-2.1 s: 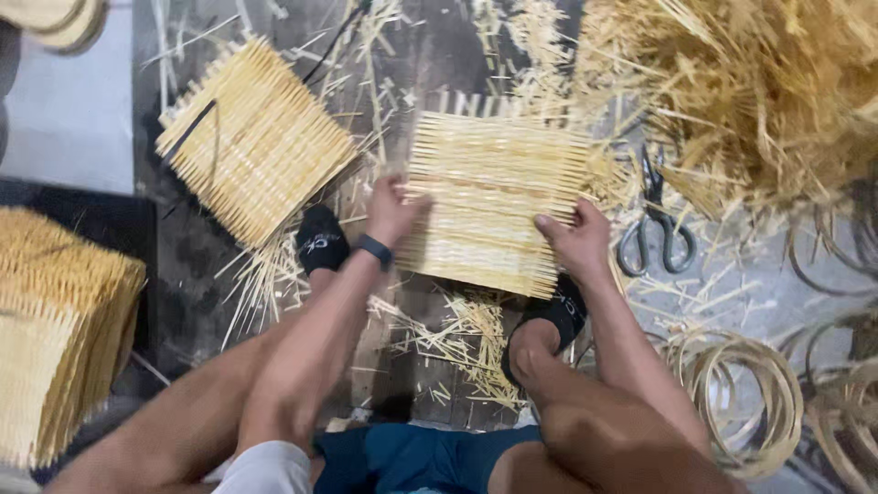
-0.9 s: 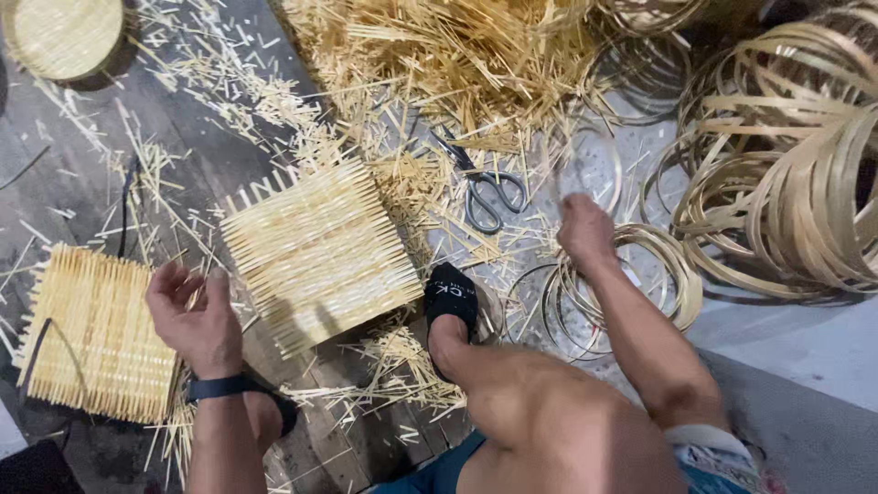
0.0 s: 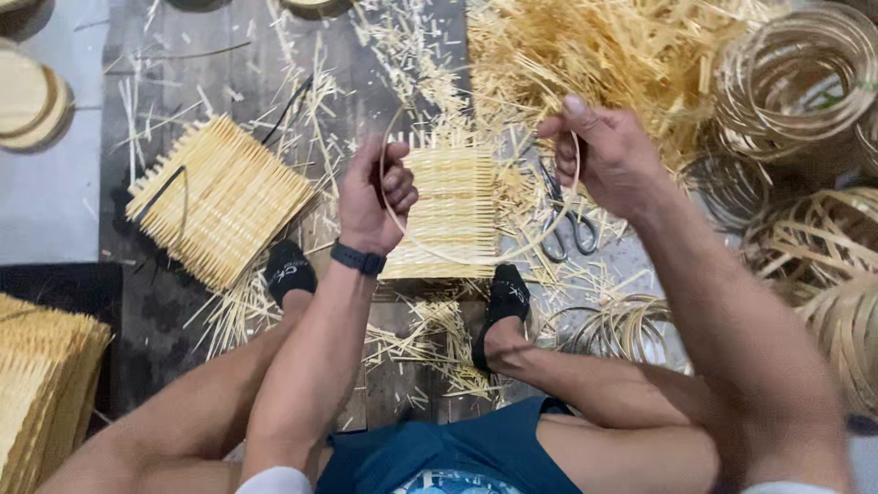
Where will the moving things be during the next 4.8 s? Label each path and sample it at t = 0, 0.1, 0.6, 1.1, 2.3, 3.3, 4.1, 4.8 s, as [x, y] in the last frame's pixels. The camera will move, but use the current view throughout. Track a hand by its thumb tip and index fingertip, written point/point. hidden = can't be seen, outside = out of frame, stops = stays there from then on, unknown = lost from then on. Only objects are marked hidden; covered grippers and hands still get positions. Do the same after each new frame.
thin bamboo hoop: [479, 172] [474, 180] [446, 163] [448, 152] [430, 221] [421, 214] [435, 215] [443, 220]
left hand: [373, 137]/[400, 155] [378, 135]/[395, 161] [350, 126]/[353, 157] [352, 164]/[370, 193] [375, 221]/[371, 213] [371, 204]/[363, 205] [382, 208]/[374, 209] [428, 170]/[432, 172]
right hand: [568, 103]/[547, 134] [552, 105]/[539, 144] [545, 130]/[537, 173] [547, 150]/[524, 181] [484, 215]/[487, 211] [473, 201]/[492, 185] [485, 203]/[489, 204] [418, 275]/[406, 236]

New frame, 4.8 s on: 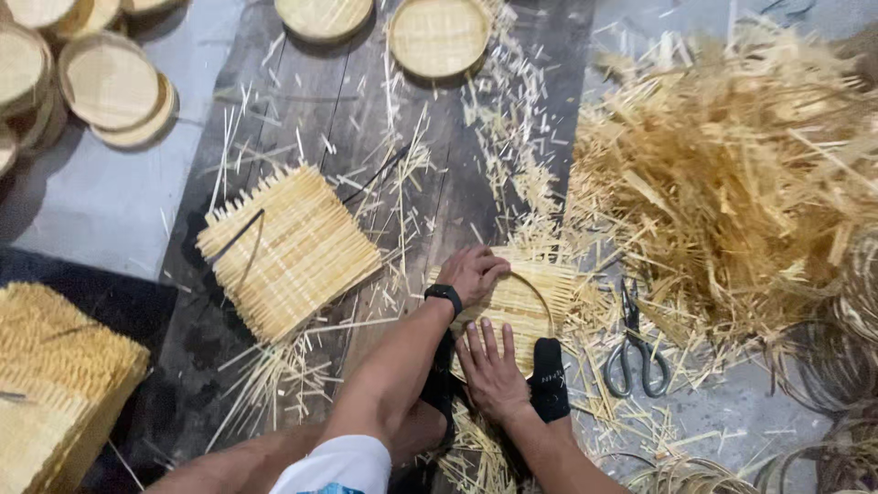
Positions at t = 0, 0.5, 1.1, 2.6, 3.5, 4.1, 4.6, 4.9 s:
woven bamboo mat: [514, 309] [514, 309] [514, 309] [521, 336] [494, 329] [487, 334] [500, 344] [500, 351]
thin bamboo hoop: [505, 322] [502, 321] [503, 324] [520, 328] [490, 331] [485, 334] [498, 341] [496, 346]
large metal scissors: [632, 343] [632, 343] [632, 343] [632, 343] [619, 390] [575, 357] [573, 352] [568, 348]
round wooden mold: hidden hidden hidden [504, 357] [497, 327] [492, 332] [502, 339] [502, 348]
left hand: [502, 267]/[503, 267] [503, 276]/[504, 270] [501, 266]/[500, 268] [504, 336]/[498, 302] [514, 361]/[494, 298] [505, 368]/[509, 304] [506, 383]/[507, 309] [496, 391]/[517, 324]
right hand: [465, 374]/[463, 332] [467, 371]/[461, 336] [475, 350]/[474, 317] [678, 388]/[685, 391] [596, 405]/[602, 423] [552, 374]/[558, 394] [569, 364]/[592, 362] [572, 366]/[591, 362]

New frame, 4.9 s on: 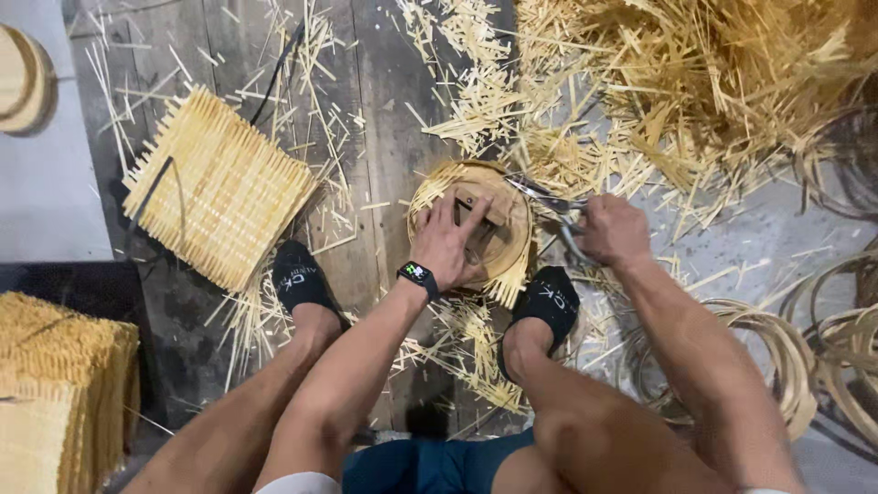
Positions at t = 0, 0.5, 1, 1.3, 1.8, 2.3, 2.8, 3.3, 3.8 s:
woven bamboo mat: [472, 231] [462, 219] [467, 222] [464, 228] [464, 244] [464, 234] [458, 238] [452, 233] [461, 241]
thin bamboo hoop: [472, 226] [466, 225] [467, 229] [466, 232] [467, 246] [467, 237] [461, 241] [451, 235] [462, 241]
large metal scissors: [560, 209] [549, 202] [539, 196] [529, 196] [532, 205] [528, 203] [535, 204] [539, 205] [516, 197]
round wooden mold: [479, 226] [472, 227] [470, 233] [470, 236] [469, 249] [469, 238] [462, 242] [452, 237] [463, 243]
left hand: [483, 273]/[488, 196] [507, 242]/[471, 187] [494, 266]/[498, 201] [477, 276]/[499, 221] [462, 288]/[504, 243] [500, 251]/[453, 192] [470, 280]/[484, 209] [485, 255]/[466, 199] [475, 283]/[497, 239]
right hand: [569, 226]/[591, 217] [560, 222]/[591, 202] [562, 210]/[584, 195] [557, 210]/[576, 188] [544, 223]/[574, 194] [554, 215]/[579, 196] [553, 214]/[570, 195] [552, 221]/[572, 194] [548, 218]/[566, 200]

